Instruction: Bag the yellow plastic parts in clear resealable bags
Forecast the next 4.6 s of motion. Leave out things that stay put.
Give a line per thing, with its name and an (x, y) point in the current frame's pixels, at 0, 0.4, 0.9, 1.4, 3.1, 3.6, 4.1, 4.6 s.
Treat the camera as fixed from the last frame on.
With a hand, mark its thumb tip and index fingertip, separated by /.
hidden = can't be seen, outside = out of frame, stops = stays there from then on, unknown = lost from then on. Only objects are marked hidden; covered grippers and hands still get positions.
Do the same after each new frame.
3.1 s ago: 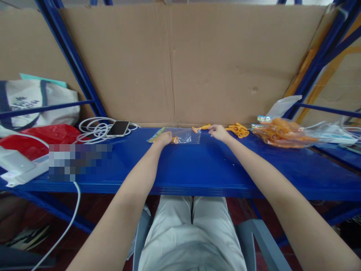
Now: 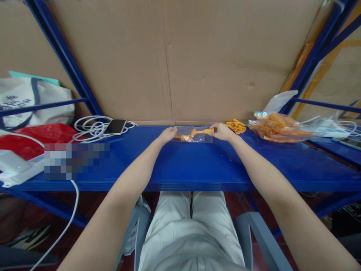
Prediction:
clear resealable bag: (189, 135) (194, 137) (198, 137) (198, 136) (195, 136) (194, 136) stops
yellow plastic part: (203, 132) (199, 134) (197, 134) (197, 133) (193, 131) (192, 131) (192, 131) (188, 130)
left hand: (176, 129)/(178, 132) (182, 130)/(184, 133) (185, 130)/(185, 134) (187, 131)/(188, 133) (183, 129)/(185, 130) unknown
right hand: (209, 133)/(208, 131) (205, 135)/(206, 135) (202, 137)/(205, 136) (201, 134)/(204, 137) (195, 141)/(191, 138) (201, 134)/(196, 132) (201, 137)/(195, 133) (212, 125)/(208, 125)

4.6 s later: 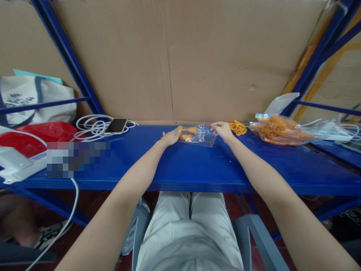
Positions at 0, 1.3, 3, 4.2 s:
clear resealable bag: (192, 135) (186, 134) (182, 133) (187, 134)
yellow plastic part: (188, 130) (182, 129) (178, 129) (182, 130)
yellow plastic part: hidden (224, 130) hidden (203, 133)
left hand: (181, 130)/(182, 129) (175, 129)/(176, 128) (172, 129)/(172, 130) (179, 133)/(177, 137)
right hand: (212, 126)/(209, 126) (223, 132)/(219, 130) unknown

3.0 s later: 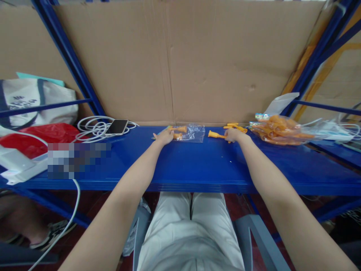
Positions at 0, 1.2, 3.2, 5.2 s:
clear resealable bag: (183, 134) (188, 135) (192, 136) (190, 138)
yellow plastic part: (179, 129) (183, 130) (187, 134) (185, 134)
left hand: (172, 130)/(172, 131) (180, 133)/(177, 138) (183, 132)/(182, 131) (183, 135)/(181, 133)

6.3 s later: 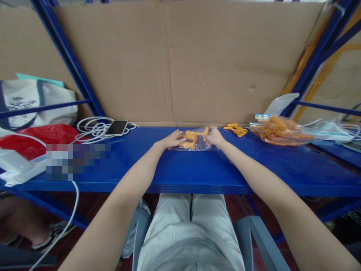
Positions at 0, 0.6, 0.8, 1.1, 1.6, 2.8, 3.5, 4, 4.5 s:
yellow plastic part: (197, 134) (195, 136) (195, 136) (194, 135) (192, 136) (190, 135) (190, 136) (190, 136) hidden
left hand: (186, 138)/(183, 132) (188, 139)/(185, 132) (188, 138)/(185, 131) (187, 138)/(184, 131) (184, 132)/(185, 131) (179, 136)/(183, 129) (181, 136)/(184, 129) (179, 133)/(184, 129) (180, 136)/(184, 138)
right hand: (202, 135)/(204, 129) (201, 133)/(201, 138) (201, 133)/(201, 139) (202, 133)/(202, 139) (198, 140)/(199, 137) (197, 139)/(195, 136) (191, 143)/(188, 143) (190, 145)/(185, 144) (190, 143)/(185, 137)

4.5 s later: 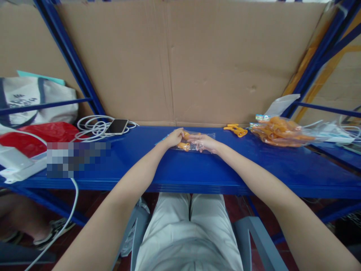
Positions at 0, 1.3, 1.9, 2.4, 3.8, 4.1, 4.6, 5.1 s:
yellow plastic part: hidden (218, 138) (215, 135) (208, 133) (190, 139) (188, 139) stops
left hand: (180, 136)/(184, 138) (173, 136)/(176, 137) (172, 136)/(176, 136) (172, 137)/(176, 136) (170, 128)/(168, 129) (171, 127)/(173, 129) (173, 128)/(176, 128) (179, 130)/(183, 131)
right hand: (190, 143)/(185, 137) (225, 134)/(221, 131) (225, 134)/(219, 132) (217, 130)/(210, 130) (195, 140)/(194, 139) (196, 141)/(189, 137) (196, 142)/(193, 133) (195, 142)/(193, 140)

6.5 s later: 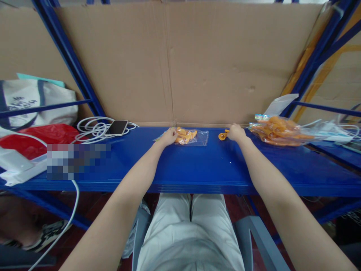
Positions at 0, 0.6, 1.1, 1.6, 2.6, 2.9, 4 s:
yellow plastic part: (226, 135) (224, 136) (211, 135) (199, 135) (196, 136) (196, 136) (192, 138)
left hand: (176, 133)/(176, 136) (175, 134)/(176, 136) (176, 134)/(176, 136) (172, 128)/(172, 129) (180, 129)/(178, 128) (182, 129)/(179, 128) (187, 131)/(189, 131)
right hand: (228, 132)/(225, 128) (231, 137)/(228, 136) (218, 137)/(216, 136) (207, 137)/(204, 138) (199, 140)/(200, 140) (197, 140)/(200, 139) (196, 139)/(196, 136)

